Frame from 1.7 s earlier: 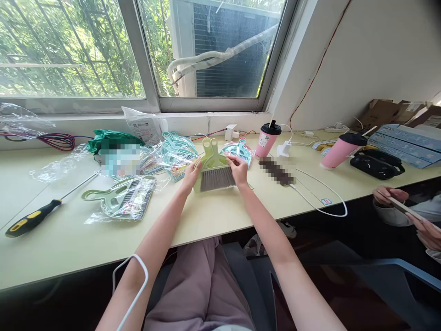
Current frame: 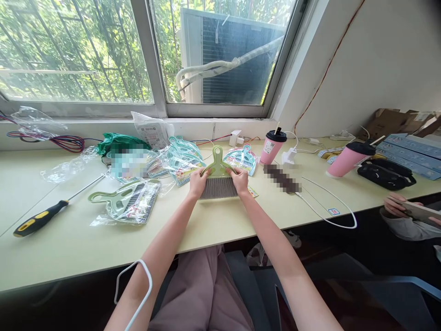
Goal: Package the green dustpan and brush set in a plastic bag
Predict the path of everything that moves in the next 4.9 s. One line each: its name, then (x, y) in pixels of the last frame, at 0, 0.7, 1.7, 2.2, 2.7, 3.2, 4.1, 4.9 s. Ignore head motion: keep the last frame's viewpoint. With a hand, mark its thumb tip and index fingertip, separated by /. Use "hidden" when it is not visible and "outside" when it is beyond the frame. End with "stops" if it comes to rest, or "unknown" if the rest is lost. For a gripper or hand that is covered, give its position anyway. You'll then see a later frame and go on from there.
green dustpan and brush set: (218, 177) (216, 176) (220, 178) (222, 177) (220, 176) (209, 165) (193, 157) (199, 161)
colorful paper label card: (254, 193) (254, 193) (254, 193) (254, 193) (254, 193) (249, 190) (216, 155) (209, 167)
left hand: (210, 168)/(210, 175) (208, 167)/(209, 173) (219, 179)/(215, 177) (220, 178)/(216, 177) (216, 177)/(213, 174) (205, 168)/(201, 163) (190, 163)/(185, 161) (199, 164)/(192, 163)

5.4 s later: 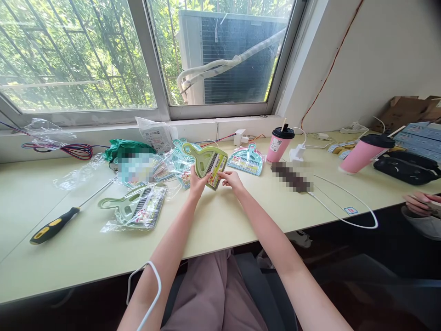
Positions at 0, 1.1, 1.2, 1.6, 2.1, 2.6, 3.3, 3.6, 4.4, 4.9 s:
green dustpan and brush set: (208, 164) (212, 167) (213, 166) (212, 167) (212, 167) (212, 167) (214, 165) (216, 164) (226, 163) (225, 163)
colorful paper label card: (218, 171) (220, 175) (220, 175) (219, 175) (219, 174) (218, 174) (219, 171) (221, 169) (232, 167) (230, 168)
left hand: (212, 172)/(202, 164) (214, 175)/(206, 162) (214, 175)/(206, 162) (213, 174)/(206, 162) (212, 174)/(205, 163) (212, 174)/(205, 163) (209, 168)/(206, 162) (190, 167)/(185, 160) (191, 177)/(197, 173) (188, 173)/(194, 168)
right hand: (215, 173)/(220, 177) (231, 162)/(236, 158) (232, 162)/(234, 161) (229, 161)/(230, 163) (226, 163)/(230, 164) (224, 163)/(229, 162) (218, 170)/(220, 168) (221, 169)/(224, 167) (231, 167)/(234, 164) (230, 167)/(233, 165)

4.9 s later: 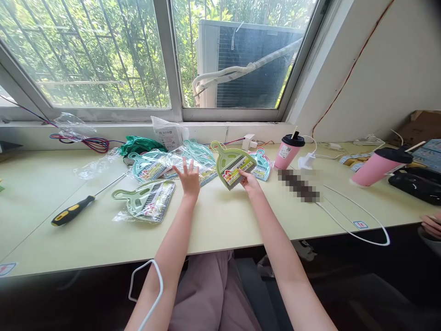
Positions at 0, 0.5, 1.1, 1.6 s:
green dustpan and brush set: (233, 165) (231, 167) (230, 170) (224, 174)
colorful paper label card: (238, 170) (236, 172) (236, 174) (231, 177)
left hand: (196, 172)/(203, 168) (189, 172)/(200, 165) (201, 174)/(200, 162) (190, 165)/(193, 160)
right hand: (237, 170)/(240, 168) (235, 171)/(238, 168) (235, 173)/(237, 169) (229, 176)/(231, 173)

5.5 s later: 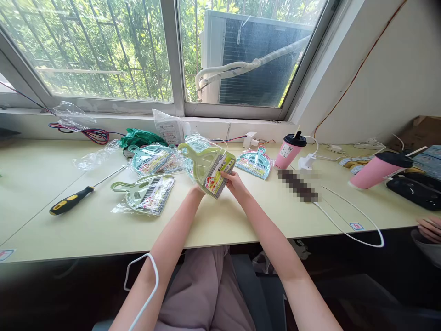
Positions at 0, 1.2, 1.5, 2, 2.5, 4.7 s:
green dustpan and brush set: (209, 166) (244, 155) (240, 155) (243, 156) (239, 153) (227, 155)
colorful paper label card: (219, 174) (245, 164) (241, 164) (244, 164) (241, 162) (230, 163)
clear plastic bag: (203, 162) (241, 151) (238, 151) (241, 151) (238, 151) (227, 155)
left hand: (215, 167)/(221, 170) (229, 170)/(228, 180) (225, 169)/(224, 173) (226, 175)/(224, 183) (224, 166)/(223, 164) unknown
right hand: (219, 172)/(219, 170) (245, 160)/(245, 160) (243, 161)/(243, 160) (247, 163)/(247, 161) (242, 162)/(244, 158) (233, 161)/(232, 162)

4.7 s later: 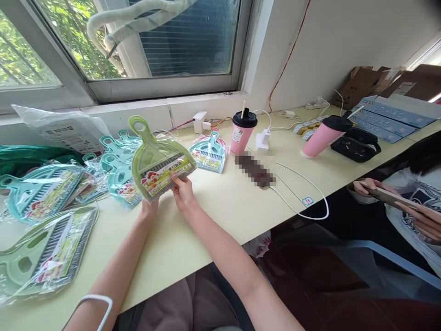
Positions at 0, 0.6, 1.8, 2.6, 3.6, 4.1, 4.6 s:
green dustpan and brush set: (160, 165) (192, 157) (165, 169) (130, 169) (157, 178) (148, 172) (141, 188)
colorful paper label card: (166, 174) (194, 166) (174, 177) (140, 177) (165, 186) (158, 180) (146, 196)
clear plastic bag: (160, 165) (192, 157) (165, 169) (132, 173) (159, 181) (150, 175) (142, 191)
right hand: (169, 172)/(171, 171) (195, 164)/(198, 163) (173, 177)/(178, 174) (182, 178)/(170, 164) (182, 170)/(182, 173) (179, 172)/(180, 172) (166, 184)/(171, 190)

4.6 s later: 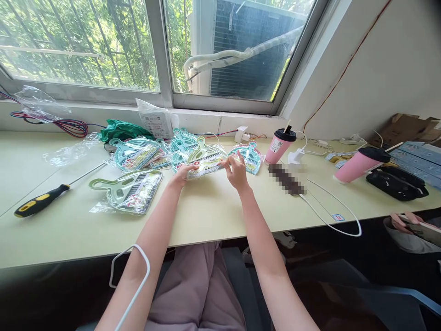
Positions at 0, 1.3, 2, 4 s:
green dustpan and brush set: (205, 160) (214, 156) (221, 157) (134, 153)
colorful paper label card: (207, 166) (217, 163) (221, 165) (142, 155)
clear plastic bag: (205, 163) (214, 158) (221, 157) (134, 153)
right hand: (222, 162)/(225, 166) (232, 156)/(232, 156) (232, 163)/(236, 163) (232, 167)/(236, 156)

